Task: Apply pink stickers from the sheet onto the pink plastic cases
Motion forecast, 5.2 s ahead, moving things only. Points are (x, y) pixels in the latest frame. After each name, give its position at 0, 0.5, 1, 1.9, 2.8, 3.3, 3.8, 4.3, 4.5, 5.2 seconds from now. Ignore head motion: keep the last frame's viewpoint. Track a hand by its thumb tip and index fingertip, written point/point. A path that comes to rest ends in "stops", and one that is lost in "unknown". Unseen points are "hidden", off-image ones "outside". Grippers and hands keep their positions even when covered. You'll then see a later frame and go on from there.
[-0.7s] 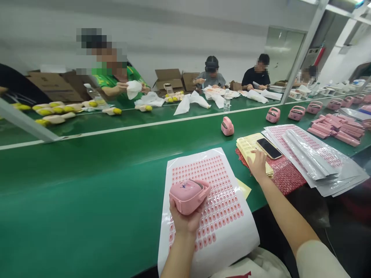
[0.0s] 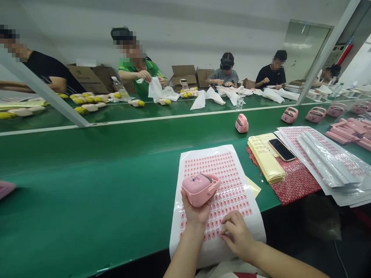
pink plastic case with handle: (200, 189) (198, 189) (196, 190) (195, 190) (224, 216) (223, 217) (223, 219) (225, 223) (224, 220) (211, 207)
small pink oval sticker: hidden hidden hidden hidden (227, 202) (227, 205) (228, 210) (223, 210) (221, 210) (221, 204)
left hand: (183, 191)/(195, 178) (181, 192)/(195, 181) (181, 193)/(196, 180) (187, 189)/(196, 176) (226, 234)/(215, 199) (225, 234)/(213, 199) (224, 238)/(212, 202) (227, 238)/(217, 207) (228, 243)/(213, 199) (196, 201)/(218, 195)
right hand: (222, 230)/(220, 233) (209, 188)/(210, 193) (208, 189)/(211, 194) (220, 235)/(212, 236) (225, 206)/(227, 210) (228, 207)/(228, 210) (227, 221)/(226, 202) (224, 205)/(223, 185) (229, 188)/(227, 180) (227, 209)/(220, 206)

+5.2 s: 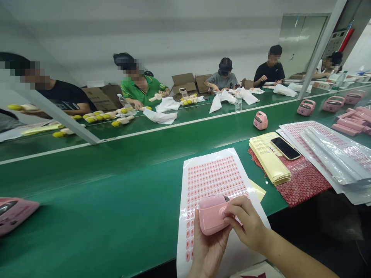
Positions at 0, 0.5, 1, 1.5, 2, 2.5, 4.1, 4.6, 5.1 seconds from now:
pink plastic case with handle: (214, 215) (204, 222) (209, 216) (217, 139) (214, 130) (241, 123) stops
white sheet of pink stickers: (218, 208) (218, 208) (218, 208) (218, 192) (215, 188) (221, 193) (222, 197) (218, 203) (217, 196)
left hand: (199, 209)/(220, 202) (197, 210)/(218, 203) (201, 221)/(220, 201) (217, 188)/(219, 179) (214, 185)/(218, 179) (212, 184)/(214, 178) unknown
right hand: (230, 217)/(221, 214) (228, 220)/(218, 219) (238, 194)/(242, 205) (235, 136)/(236, 139) (224, 128)/(226, 127) (237, 149)/(241, 144) (238, 157)/(235, 157) (237, 158)/(234, 159) (239, 158)/(236, 154)

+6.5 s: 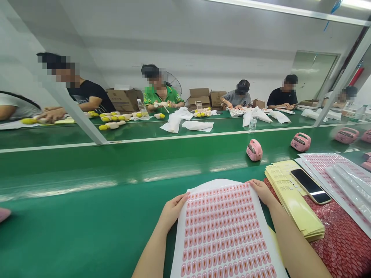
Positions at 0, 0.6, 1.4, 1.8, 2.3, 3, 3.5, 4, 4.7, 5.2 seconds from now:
white sheet of pink stickers: (225, 236) (229, 229) (226, 240) (229, 242) stops
left hand: (188, 195)/(190, 195) (237, 207)/(228, 178) (237, 201)/(234, 183) (237, 192)/(235, 191) (238, 192)/(238, 192) (224, 192)/(223, 191) (232, 191)/(231, 190) (238, 191)/(235, 192) (241, 189)/(238, 190) (223, 193)/(220, 195)
right hand: (248, 182)/(245, 186) (252, 179)/(244, 172) (243, 195)/(239, 193) (239, 191)/(239, 190) (241, 189)/(242, 189) (243, 185)/(246, 187) (243, 186)/(246, 187) (242, 188)/(244, 188) (246, 182)/(245, 186) (250, 180)/(247, 184)

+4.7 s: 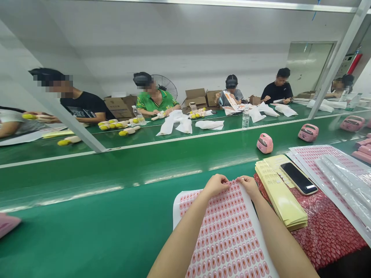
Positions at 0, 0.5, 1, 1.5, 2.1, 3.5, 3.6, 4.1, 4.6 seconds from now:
left hand: (231, 185)/(229, 187) (213, 191)/(211, 192) (205, 192)/(200, 196) (198, 193)/(190, 199) (189, 191)/(178, 199) (207, 195)/(195, 199) (209, 193)/(197, 199) (221, 190)/(208, 192) (224, 189)/(222, 190)

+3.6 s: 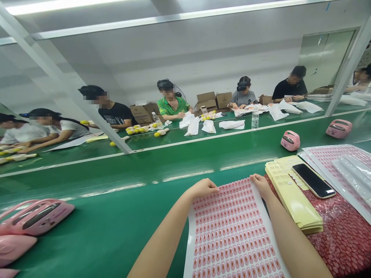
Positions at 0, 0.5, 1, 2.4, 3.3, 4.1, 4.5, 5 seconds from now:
white sheet of pink stickers: (230, 234) (231, 235) (231, 236) (228, 236) (234, 224) (227, 229) (221, 216) (221, 214)
left hand: (220, 192)/(209, 197) (231, 190)/(219, 190) (235, 189)/(232, 190) (246, 184)/(242, 188) (192, 196)/(190, 193) (190, 192)/(192, 188) (191, 182)/(191, 180) (189, 185)/(189, 182)
right hand: (250, 176)/(254, 182) (251, 176)/(253, 182) (249, 177)/(252, 182) (243, 179)/(246, 185) (251, 174)/(253, 180) (253, 184)/(252, 182) (286, 196)/(287, 189) (287, 201)/(288, 188)

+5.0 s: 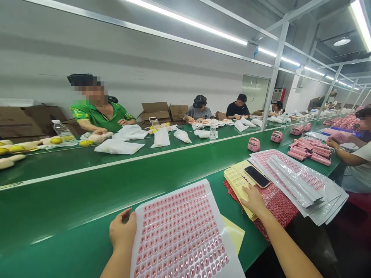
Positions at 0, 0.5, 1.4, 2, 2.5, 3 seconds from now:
white sheet of pink stickers: (181, 238) (183, 215) stops
left hand: (133, 215)/(132, 212) (226, 193)/(219, 186) (245, 215)/(249, 203) (242, 214)/(247, 205) (242, 214)/(247, 206) (242, 211)/(243, 201)
right hand: (243, 198)/(243, 187) (245, 207)/(248, 189) (249, 180)/(244, 178) (240, 177)/(241, 175) (243, 179)/(241, 180) (254, 191)/(249, 189)

